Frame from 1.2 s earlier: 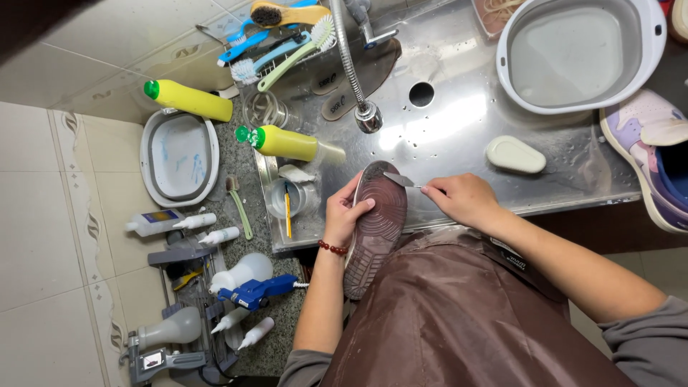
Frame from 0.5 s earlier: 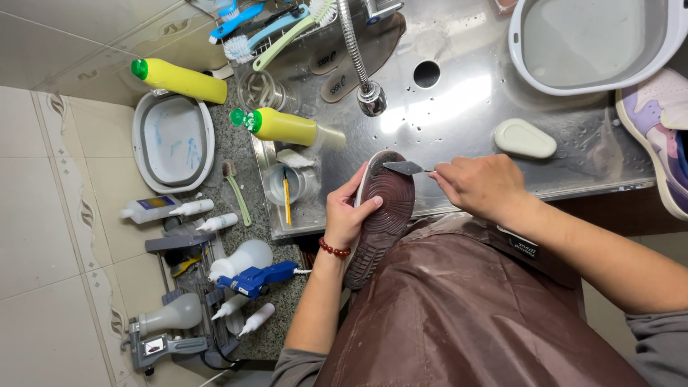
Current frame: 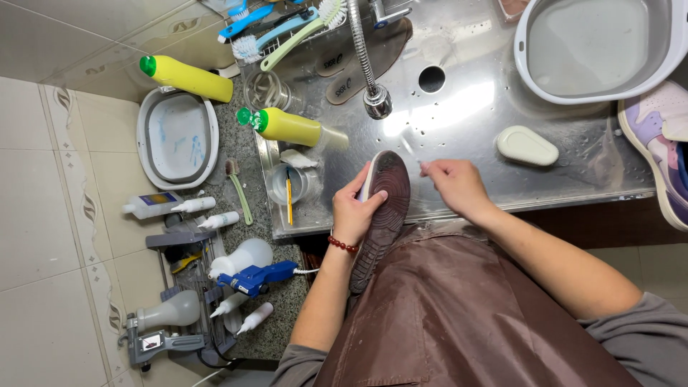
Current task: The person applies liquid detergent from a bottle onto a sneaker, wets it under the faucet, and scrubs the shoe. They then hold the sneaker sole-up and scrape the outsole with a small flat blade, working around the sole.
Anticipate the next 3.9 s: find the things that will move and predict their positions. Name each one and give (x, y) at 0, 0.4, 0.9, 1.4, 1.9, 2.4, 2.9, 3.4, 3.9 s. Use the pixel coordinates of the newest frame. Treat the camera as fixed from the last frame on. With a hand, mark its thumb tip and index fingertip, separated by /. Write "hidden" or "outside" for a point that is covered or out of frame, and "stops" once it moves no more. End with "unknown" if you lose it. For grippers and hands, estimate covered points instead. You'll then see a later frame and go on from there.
small flat metal scraper: (413, 154) (398, 183) (403, 164) (395, 166) (393, 171) (394, 168) (396, 168) (393, 171) (400, 158)
left hand: (385, 194)/(369, 162) (385, 189)/(368, 160) (383, 189)/(369, 161) (379, 184)/(368, 159) stops
right hand: (422, 168)/(424, 176) (410, 186)/(414, 189) (411, 172)/(417, 181) (406, 176)/(410, 182) (407, 173)/(414, 183) (406, 173)/(412, 182) (403, 170)/(410, 181) (402, 178)/(410, 188) (408, 169)/(415, 177)

